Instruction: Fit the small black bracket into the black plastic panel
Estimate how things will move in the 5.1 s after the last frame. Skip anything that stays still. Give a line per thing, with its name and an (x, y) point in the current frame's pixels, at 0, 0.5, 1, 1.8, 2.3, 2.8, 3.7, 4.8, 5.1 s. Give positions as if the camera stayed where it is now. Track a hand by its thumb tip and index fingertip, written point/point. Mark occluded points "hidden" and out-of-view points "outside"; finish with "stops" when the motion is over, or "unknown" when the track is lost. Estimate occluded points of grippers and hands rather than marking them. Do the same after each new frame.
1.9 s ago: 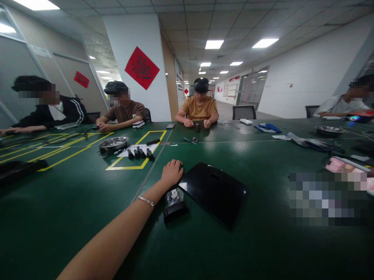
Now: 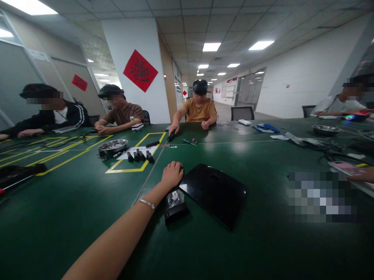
small black bracket: (176, 208) (176, 208) (176, 208) (176, 208) (176, 208) (176, 208) (215, 166) (214, 173) (214, 173)
left hand: (182, 170)/(182, 168) (182, 170)/(182, 167) (182, 170)/(182, 167) (182, 167)/(181, 167) (179, 165)/(181, 167) (180, 166)/(180, 169) (180, 169)/(181, 169) (183, 163)/(184, 162) (190, 168)/(192, 167)

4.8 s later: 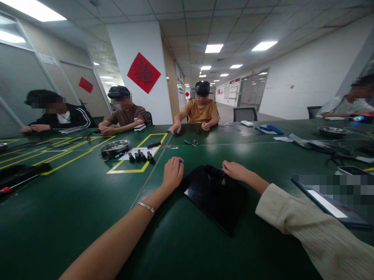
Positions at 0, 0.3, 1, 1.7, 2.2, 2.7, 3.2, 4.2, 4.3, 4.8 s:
black plastic panel: (217, 198) (217, 198) (217, 198) (217, 198) (217, 198) (215, 186) (213, 177) (209, 179) stops
small black bracket: (215, 175) (215, 175) (215, 175) (215, 174) (215, 173) hidden hidden hidden hidden (223, 178)
left hand: (182, 164)/(183, 164) (189, 170)/(192, 169) (204, 188)/(204, 181) (199, 184)/(198, 187) (172, 161)/(177, 168) (181, 163)/(182, 170) (200, 177)/(199, 178) (198, 175)/(198, 180) (198, 175)/(197, 176) (199, 179)/(199, 177)
right hand: (223, 169)/(224, 168) (223, 166)/(222, 164) (211, 171)/(208, 164) (201, 173)/(203, 178) (210, 168)/(207, 164) unknown

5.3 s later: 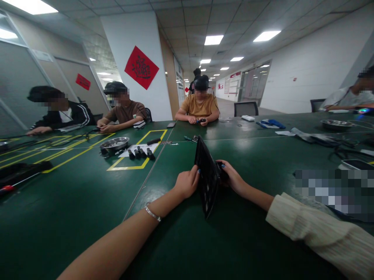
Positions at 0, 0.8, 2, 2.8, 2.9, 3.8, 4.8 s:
left hand: (199, 173)/(199, 173) (200, 174)/(198, 179) (201, 174)/(198, 175) (200, 173)/(197, 180) stops

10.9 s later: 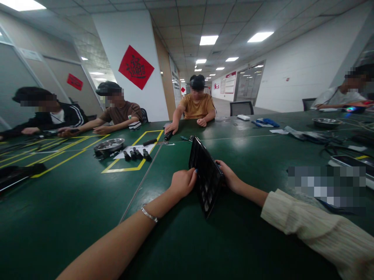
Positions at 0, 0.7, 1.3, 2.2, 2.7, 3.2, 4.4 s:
black plastic panel: (206, 176) (206, 176) (206, 176) (194, 172) (196, 177) (201, 177) (206, 177)

